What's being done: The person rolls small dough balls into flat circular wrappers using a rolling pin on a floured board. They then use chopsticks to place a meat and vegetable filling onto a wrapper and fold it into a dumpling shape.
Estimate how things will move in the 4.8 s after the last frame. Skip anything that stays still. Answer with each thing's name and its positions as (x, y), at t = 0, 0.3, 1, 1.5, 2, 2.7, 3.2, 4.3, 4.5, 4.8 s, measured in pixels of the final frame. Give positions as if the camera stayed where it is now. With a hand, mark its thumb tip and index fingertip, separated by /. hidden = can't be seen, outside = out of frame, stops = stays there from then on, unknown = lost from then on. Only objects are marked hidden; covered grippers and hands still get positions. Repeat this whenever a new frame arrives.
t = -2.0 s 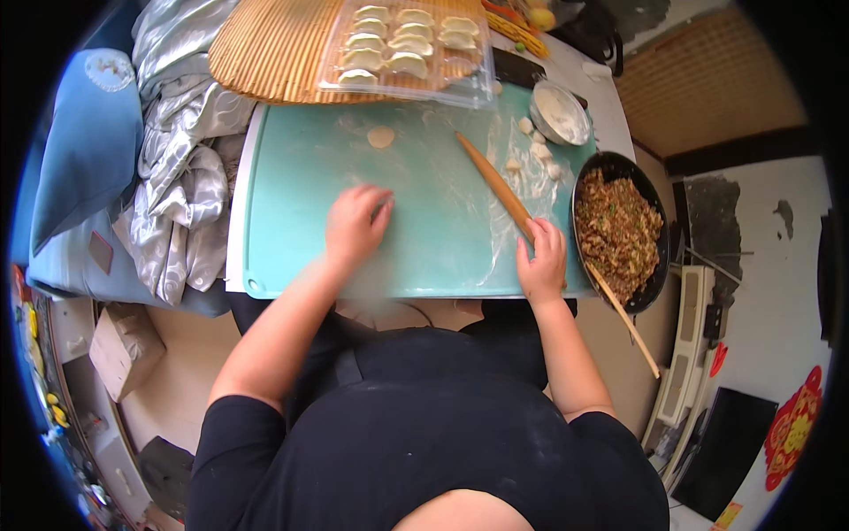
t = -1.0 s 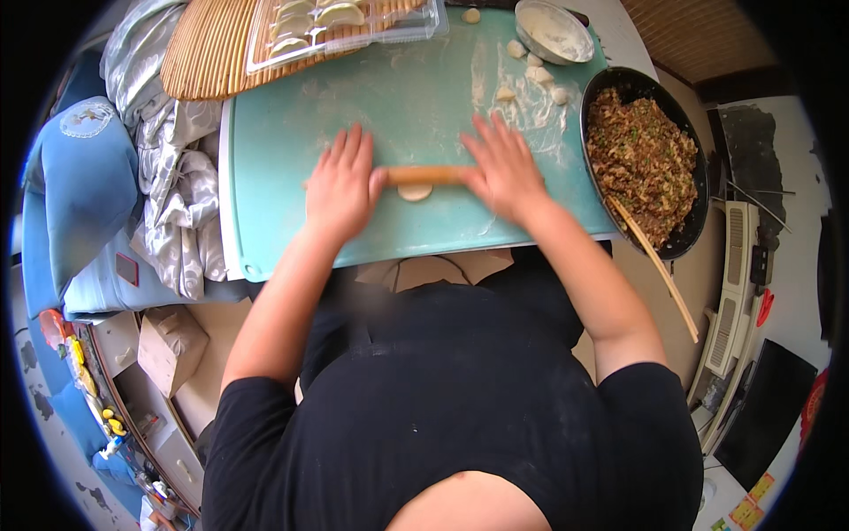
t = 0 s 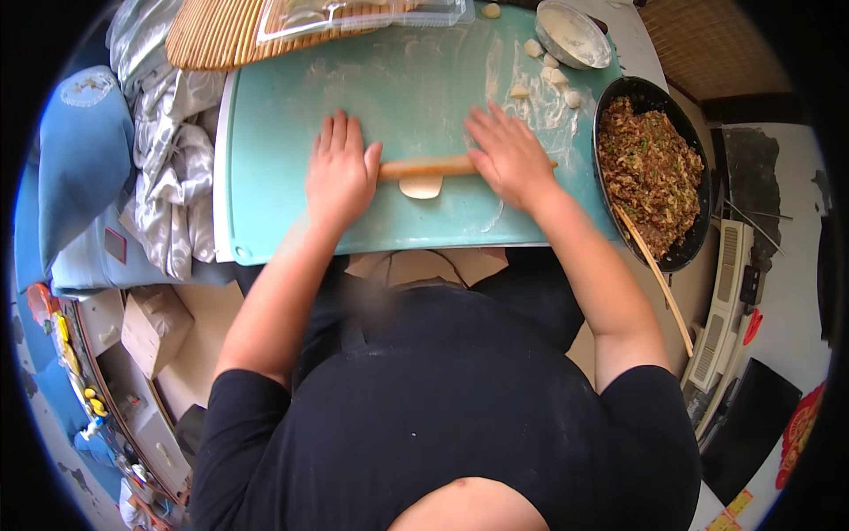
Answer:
wooden rolling pin: (431, 167) (435, 188) (515, 113) (506, 111) (426, 171) (429, 170) (426, 175) (462, 229) (486, 190) (507, 144)
flat dough wrapper: (421, 183) (421, 183) (421, 183) (421, 183) (421, 183) (421, 183) (421, 183) (420, 184) (311, 162) (297, 158)
left hand: (374, 152)/(353, 121) (396, 189)/(385, 147) (454, 85)/(433, 48) (446, 200)/(455, 153) (381, 163)/(362, 127) (380, 150)/(366, 117) (369, 147)/(355, 118) (401, 174)/(397, 164) (295, 158)/(296, 142) (426, 129)/(430, 95)
right hand: (471, 159)/(469, 121) (485, 200)/(489, 171) (548, 170)/(562, 157) (539, 163)/(554, 152) (459, 163)/(464, 122) (467, 161)/(465, 122) (474, 166)/(476, 127) (508, 225)/(505, 212) (541, 209)/(542, 191) (546, 193)/(557, 171)

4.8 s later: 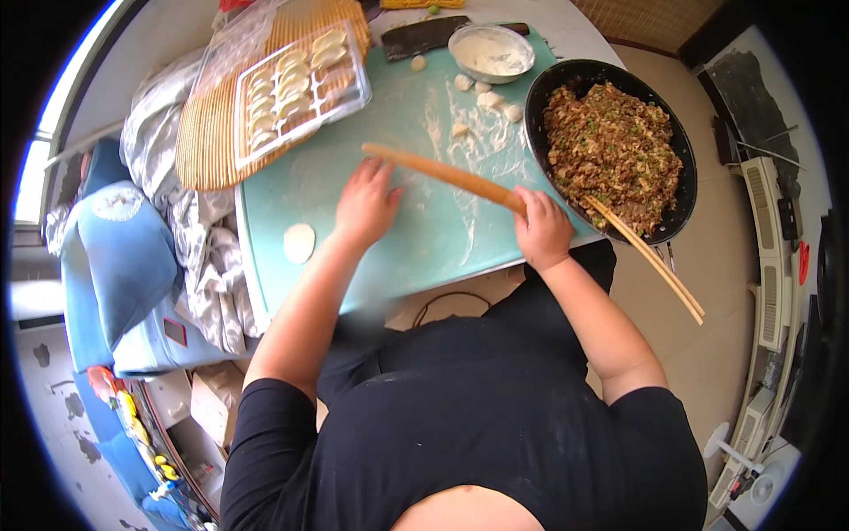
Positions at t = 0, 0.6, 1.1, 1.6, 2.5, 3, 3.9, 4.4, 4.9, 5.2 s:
wooden rolling pin: (464, 181) (453, 221) (453, 217) (455, 220) (462, 196) (466, 186) (465, 188) (463, 190) (449, 222) (419, 239)
dough piece: (418, 62) (419, 66) hidden hidden (392, 193) (402, 207) (414, 235) (420, 251) stops
dough piece: (490, 100) (490, 100) (492, 102) (469, 121) (426, 159) stops
left hand: (395, 191)/(389, 162) (424, 80)/(419, 65) (477, 116)/(477, 95) (482, 154)/(490, 131) (391, 206)/(389, 189) (411, 216)/(404, 190) (425, 189)/(401, 154) (387, 179)/(370, 149) (375, 263)/(355, 219) (385, 247)/(369, 212)
right hand: (518, 211)/(517, 188) (519, 236)/(515, 209) (519, 232)/(516, 206) (514, 232)/(513, 208) (518, 217)/(518, 199) (518, 212)/(519, 195) (520, 216)/(521, 197) (517, 215)/(519, 196) (482, 239)/(482, 215) (456, 241)/(457, 203)

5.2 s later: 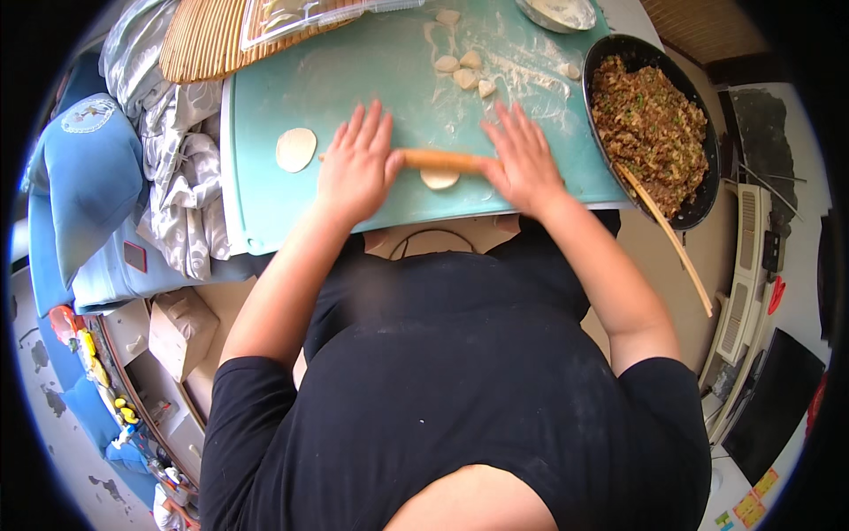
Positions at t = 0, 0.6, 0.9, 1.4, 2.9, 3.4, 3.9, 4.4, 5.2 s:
wooden rolling pin: (438, 161) (452, 174) (455, 191) (462, 175) (449, 156) (433, 141) (439, 180) (441, 184) (476, 168)
dough piece: (439, 175) (439, 175) (445, 186) (441, 169) (426, 165) (426, 165) (426, 165) (430, 161) (334, 148)
left hand: (396, 163)/(385, 121) (406, 164)/(393, 125) (407, 190)/(396, 149) (434, 159)/(431, 147) (389, 136)/(373, 104) (375, 116)/(348, 85) (376, 166)/(350, 130) (406, 157)/(403, 127) (339, 117)/(334, 104)
right hand: (478, 170)/(486, 131) (485, 180)/(483, 137) (487, 201)/(486, 158) (489, 183)/(482, 162) (470, 153)/(471, 116) (470, 133)/(473, 90) (480, 195)/(476, 150) (486, 192)/(487, 153) (529, 181)/(533, 160)

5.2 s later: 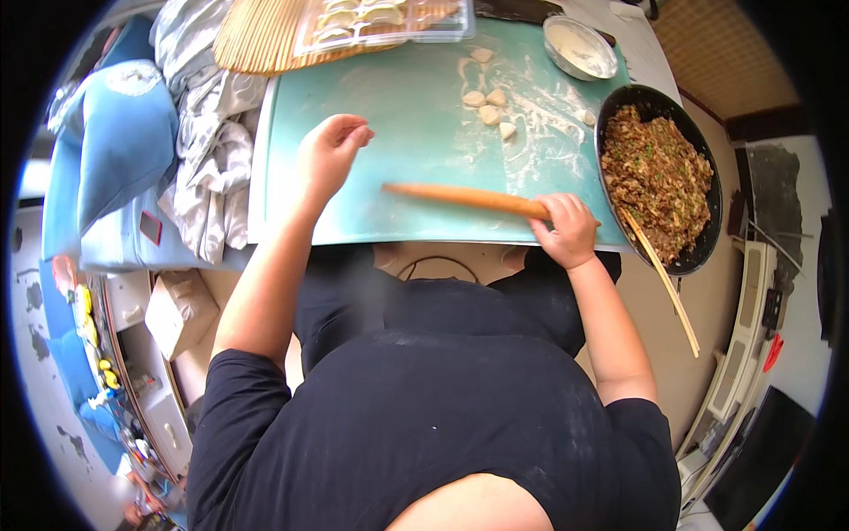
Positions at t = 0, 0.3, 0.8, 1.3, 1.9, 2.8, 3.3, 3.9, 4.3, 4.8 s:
wooden rolling pin: (488, 200) (489, 206) (493, 206) (492, 202) (496, 207) (463, 181) (462, 190) (482, 211) (481, 223) (470, 180)
dough piece: (361, 162) (328, 154) stops
dough piece: (474, 98) (475, 99) (451, 152) (451, 156) (454, 166) (458, 182) (458, 182) (461, 139) (462, 161) (461, 187)
left hand: (370, 134)/(368, 121) (471, 113)/(475, 100) (452, 167)/(457, 140) (457, 157)/(462, 131) (469, 131)/(471, 96) (415, 153)/(403, 121) (415, 174)/(406, 142) (451, 150)/(453, 141) (453, 190)/(477, 167) (425, 152)/(420, 120)
right hand: (536, 218)/(542, 198) (529, 223)/(540, 204) (529, 221)/(541, 202) (529, 219)/(542, 200) (526, 224)/(539, 202) (494, 187)/(497, 148) (490, 211)/(490, 166) (522, 219)/(523, 199) (520, 228)/(518, 208) (496, 187)/(507, 147)

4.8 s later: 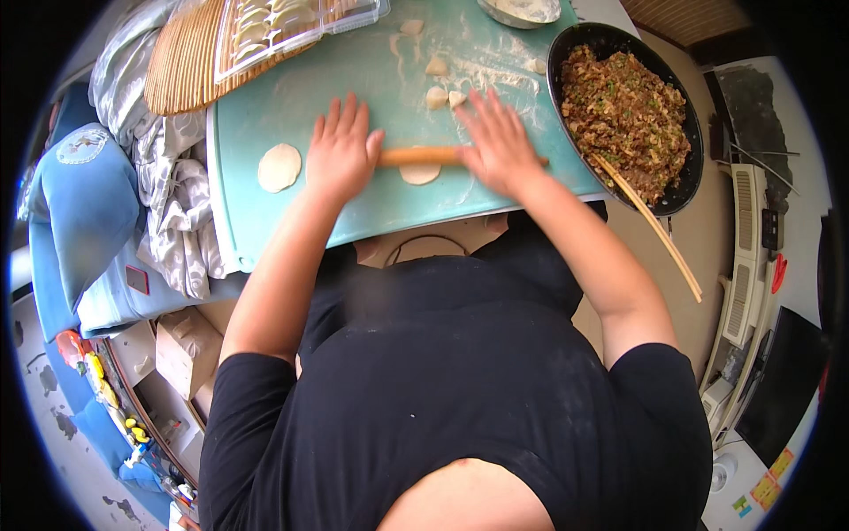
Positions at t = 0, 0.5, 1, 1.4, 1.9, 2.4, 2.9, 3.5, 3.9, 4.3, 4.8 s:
wooden rolling pin: (427, 157) (426, 182) (424, 175) (428, 176) (426, 163) (429, 167) (417, 163) (437, 199) (442, 207) (452, 178) (456, 178)
dough piece: (419, 170) (419, 170) (419, 170) (419, 170) (419, 170) (419, 170) (419, 170) (420, 166) (423, 176) (284, 158) (270, 147)
left hand: (374, 140)/(362, 109) (365, 171)/(346, 137) (371, 172)/(347, 139) (373, 177)/(349, 143) (381, 168)/(369, 134) (390, 202)/(382, 164) (368, 159)/(344, 128) (414, 161)/(404, 144) (408, 167)/(404, 158) (290, 168)/(287, 154) (294, 171)/(271, 140)
right hand: (456, 159)/(458, 115) (460, 184)/(452, 140) (459, 175)/(449, 130) (465, 176)/(456, 133) (467, 167)/(464, 124) (478, 183)/(477, 160) (449, 150)/(445, 105) (484, 205)/(477, 180) (491, 209)/(485, 190) (510, 188)/(506, 168) (509, 184)/(514, 162)

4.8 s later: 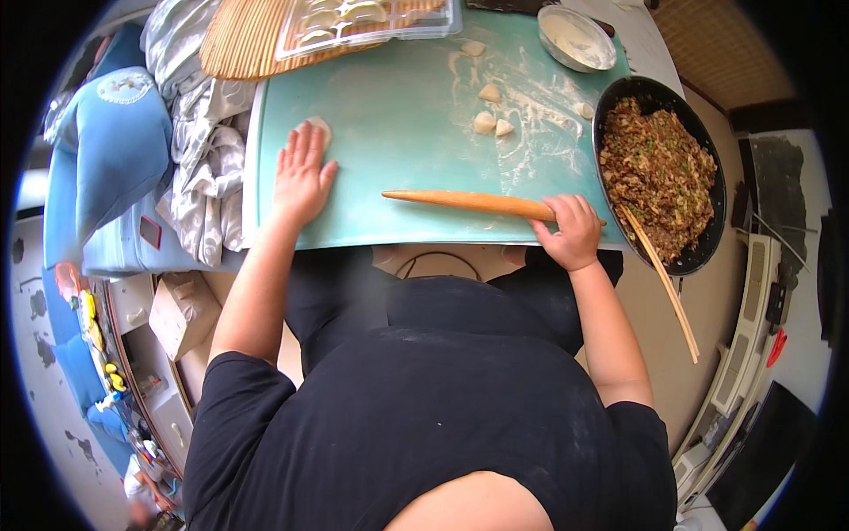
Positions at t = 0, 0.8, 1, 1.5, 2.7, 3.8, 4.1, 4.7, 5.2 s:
dough piece: (490, 92) (490, 92) (480, 108) (439, 150) hidden (398, 126) (408, 129) (448, 105) (437, 102)
left hand: (334, 162)/(317, 126) (436, 119)/(439, 101) (455, 115)/(457, 97) (412, 152)/(421, 146) (438, 116)/(444, 90) (391, 88)/(388, 90) (400, 128)/(390, 123) (453, 119)/(445, 90) (437, 116)/(436, 86)

